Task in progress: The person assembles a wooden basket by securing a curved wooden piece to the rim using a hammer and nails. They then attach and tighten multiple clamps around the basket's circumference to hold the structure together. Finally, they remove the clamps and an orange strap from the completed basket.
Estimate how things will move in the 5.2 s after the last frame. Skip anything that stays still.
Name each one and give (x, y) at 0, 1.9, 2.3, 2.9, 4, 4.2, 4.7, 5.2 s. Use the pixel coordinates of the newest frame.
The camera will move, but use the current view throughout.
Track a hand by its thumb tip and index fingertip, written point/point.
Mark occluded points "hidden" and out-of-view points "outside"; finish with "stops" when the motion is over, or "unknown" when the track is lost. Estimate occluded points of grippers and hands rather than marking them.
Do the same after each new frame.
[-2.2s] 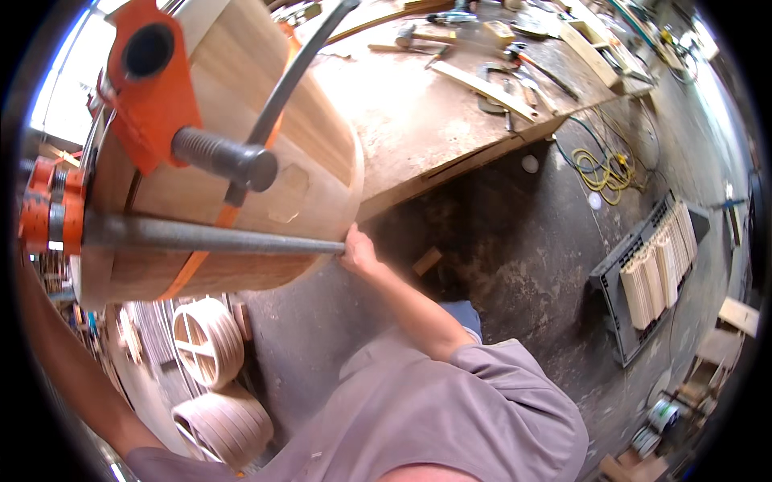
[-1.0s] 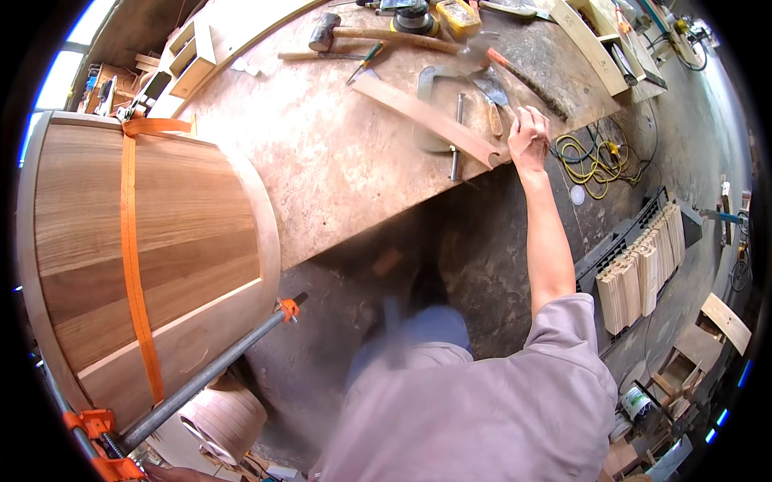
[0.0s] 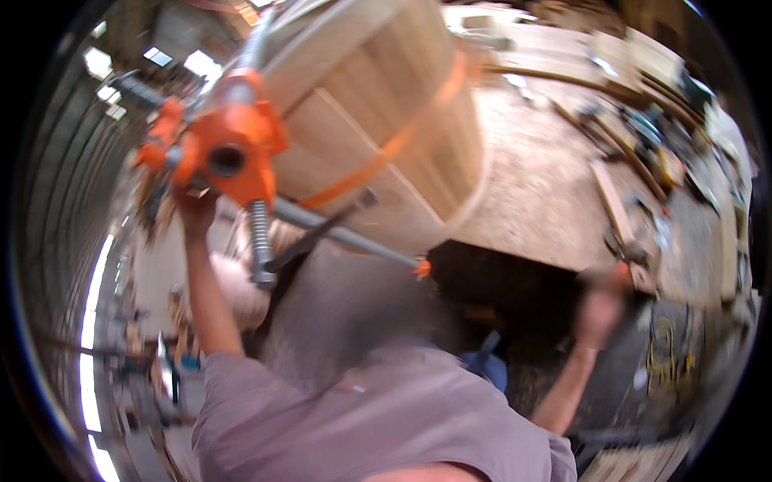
claw hammer with orange and black handle: (620, 272) (478, 412) (452, 392) (387, 369) (352, 366) (346, 357) (332, 373) (341, 371)
tapered wooden wedge: hidden hidden hidden (281, 163) (283, 169) (283, 170) (254, 281) (295, 273)
pipe clamp with orange jaws: (332, 231) (374, 255) stops
left hand: (220, 185)/(198, 167) (230, 148)/(219, 122) (250, 156)/(251, 129) (266, 156)/(260, 119) (345, 144)/(347, 145) (290, 177)/(298, 169) (247, 279)/(264, 284) (253, 254)/(276, 250)
right hand: (606, 290)/(606, 289) (467, 417)/(466, 424) (454, 403)/(454, 408) (400, 386)/(402, 393) (350, 382)/(346, 385) (346, 366)/(344, 370) (336, 375)/(335, 379) (340, 367)/(339, 370)

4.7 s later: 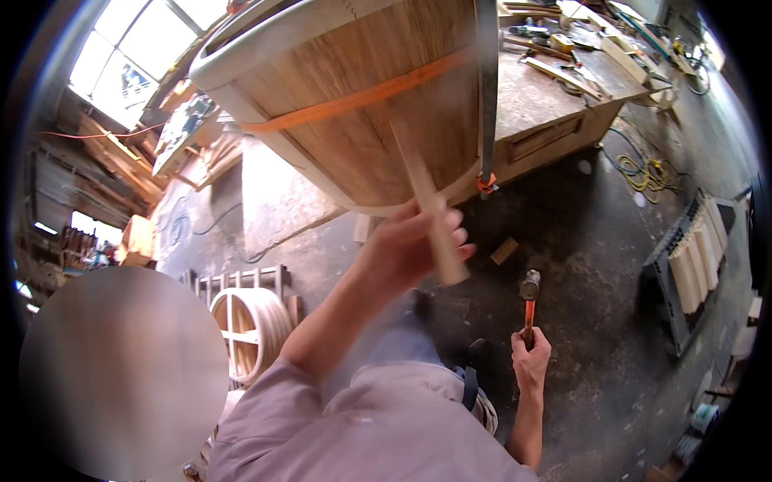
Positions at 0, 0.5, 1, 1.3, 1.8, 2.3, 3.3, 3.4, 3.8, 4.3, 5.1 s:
claw hammer with orange and black handle: (530, 312) (527, 306) (574, 220) (606, 210) (600, 188) (613, 232) (597, 263) (583, 263) (563, 253) (530, 267) (474, 287)
tapered wooden wedge: (431, 207) (533, 72) (538, 59) (535, 50) (527, 48) (527, 54) (503, 76) (494, 78) (479, 81) (448, 85) (347, 119)
left hand: (420, 212)/(442, 205) (513, 47)/(525, 40) (513, 39)/(534, 39) (517, 28)/(533, 28) (498, 23)/(525, 23) (502, 32)/(526, 33) (466, 51)/(493, 43) (456, 54)/(487, 46) (435, 63)/(465, 50) (401, 75)/(438, 62) (316, 123)/(344, 90)
right hand: (515, 334)/(518, 340) (510, 323)/(512, 328) (554, 244)/(552, 228) (578, 220)/(578, 214) (569, 197)/(567, 196) (572, 214)/(564, 217) (552, 236)/(552, 239) (538, 235)/(538, 239) (518, 240)/(518, 243) (489, 255)/(496, 254) (438, 264)/(436, 280)

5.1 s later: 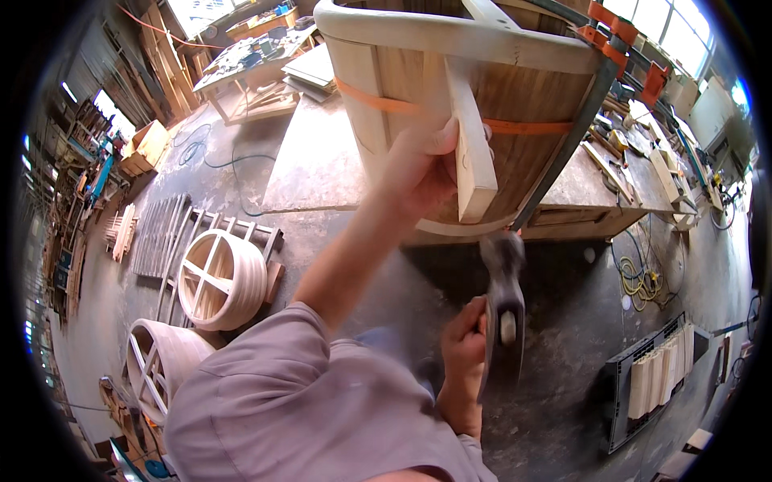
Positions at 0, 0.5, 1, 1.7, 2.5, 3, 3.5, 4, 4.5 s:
claw hammer with orange and black handle: (499, 316) (421, 330) (514, 338) (617, 308) (625, 252) (597, 229) (580, 274) (589, 279) (587, 258)
tapered wooden wedge: (470, 139) (420, 133) (515, 211) (615, 147) (592, 222) (561, 236) (575, 185) (589, 153) (599, 149)
left hand: (452, 129)/(479, 115) (395, 115)/(432, 99) (510, 209)/(531, 189) (614, 136)/(610, 126) (591, 220)/(587, 215) (572, 240)/(557, 235) (577, 191)/(576, 184) (579, 126)/(587, 118) (584, 114)/(592, 110)
right hand: (479, 286)/(470, 299) (418, 275)/(419, 278) (491, 326)/(490, 323) (607, 303)/(600, 305) (614, 255)/(611, 255) (592, 243)/(590, 240) (573, 289)/(573, 286) (579, 292)/(578, 287) (573, 255)/(571, 259)

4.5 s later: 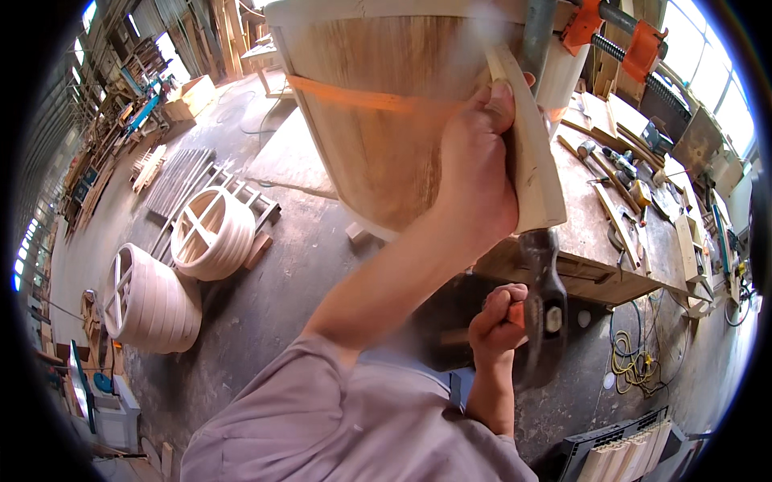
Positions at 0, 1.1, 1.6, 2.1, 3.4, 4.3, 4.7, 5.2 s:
claw hammer with orange and black handle: (521, 315) (548, 328) (553, 359) (575, 353) (606, 393) (587, 409) (626, 448) (617, 409)
tapered wooden wedge: (531, 145) (563, 141) (579, 151) (584, 145) (643, 108) (641, 91) (633, 85) (627, 102)
left hand: (495, 84)/(524, 87) (520, 73)/(550, 81) (535, 85)/(563, 93) (541, 78)/(562, 78) (555, 104)/(575, 112) (544, 99)/(560, 101) (541, 97)/(544, 95) (539, 78)/(554, 88)
right hand: (501, 305)/(497, 309) (521, 310)/(519, 318) (521, 329)/(532, 325) (538, 323)/(546, 320) (589, 368)/(592, 366) (580, 419)/(581, 363) (612, 435)/(620, 402) (587, 409)/(604, 369)

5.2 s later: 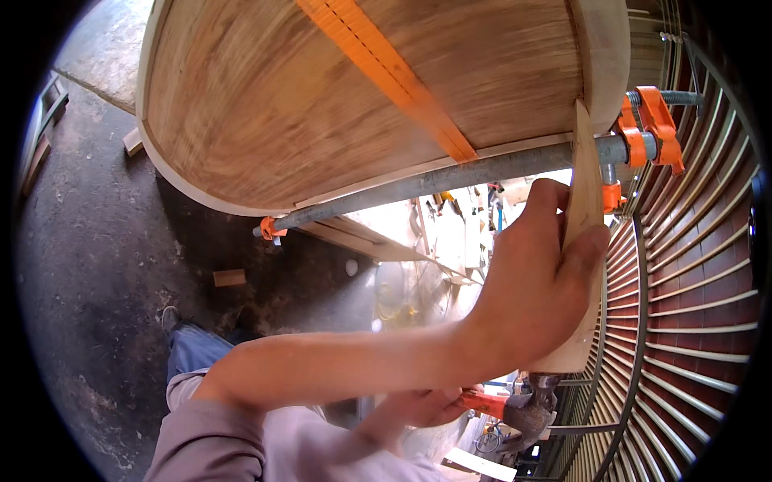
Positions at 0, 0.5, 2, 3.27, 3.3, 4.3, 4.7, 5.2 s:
claw hammer with orange and black handle: (485, 404) (489, 406) (358, 337) (650, 208) (654, 200) (679, 176) (648, 150) (651, 208)
tapered wooden wedge: (584, 235) (578, 243) (345, 202) (361, 171) stops
left hand: (593, 229)/(575, 216) (588, 244)/(575, 226) (356, 208)/(356, 193) (544, 86)/(587, 46) (542, 83)/(586, 43) (542, 67)/outside (514, 47)/outside outside
right hand: (457, 403)/(465, 376) (459, 386)/(468, 373) (348, 345)/(347, 344) (643, 270)/(627, 255) (648, 265)/(632, 250) (663, 253)/(655, 247) (651, 232)/(646, 220) (636, 285)/(616, 272)

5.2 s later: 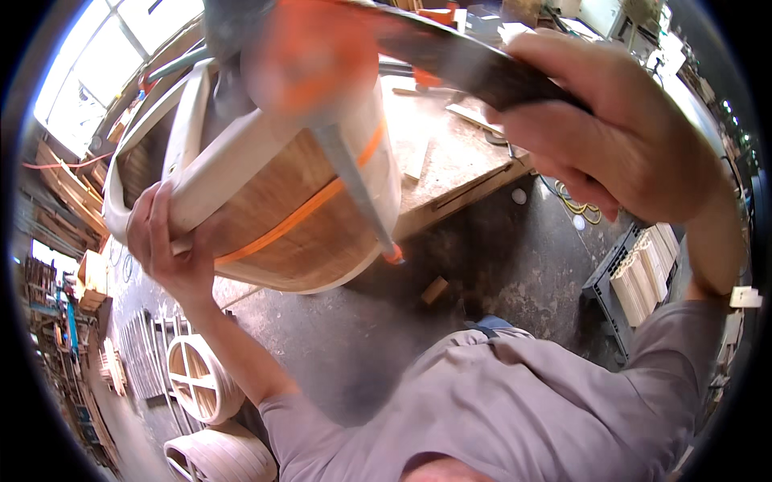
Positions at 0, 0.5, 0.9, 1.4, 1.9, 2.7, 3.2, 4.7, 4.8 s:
claw hammer with orange and black handle: (386, 42) (580, 208) (593, 247) (590, 196) (619, 147) outside (370, 71) hidden hidden
curved wooden strip with notched end: (474, 118) (474, 118) (485, 127) (492, 180) (178, 214) (224, 127) (207, 147) (458, 128) (458, 128)
left hand: (211, 210)/(168, 184) (483, 174)/(474, 155) (519, 135)/(504, 131) (491, 219)/(474, 200) (173, 313)/(145, 282) (176, 190)/(175, 150) (178, 186)/(174, 143) (386, 198)/(363, 211) (338, 178)/(306, 207)
right hand: (511, 128)/(505, 118) (575, 237)/(579, 240) (582, 266)/(583, 267) (580, 220)/(583, 223) (615, 185)/(601, 175) outside (304, 20)/(348, 13) (437, 44)/(427, 37) (398, 2)/outside

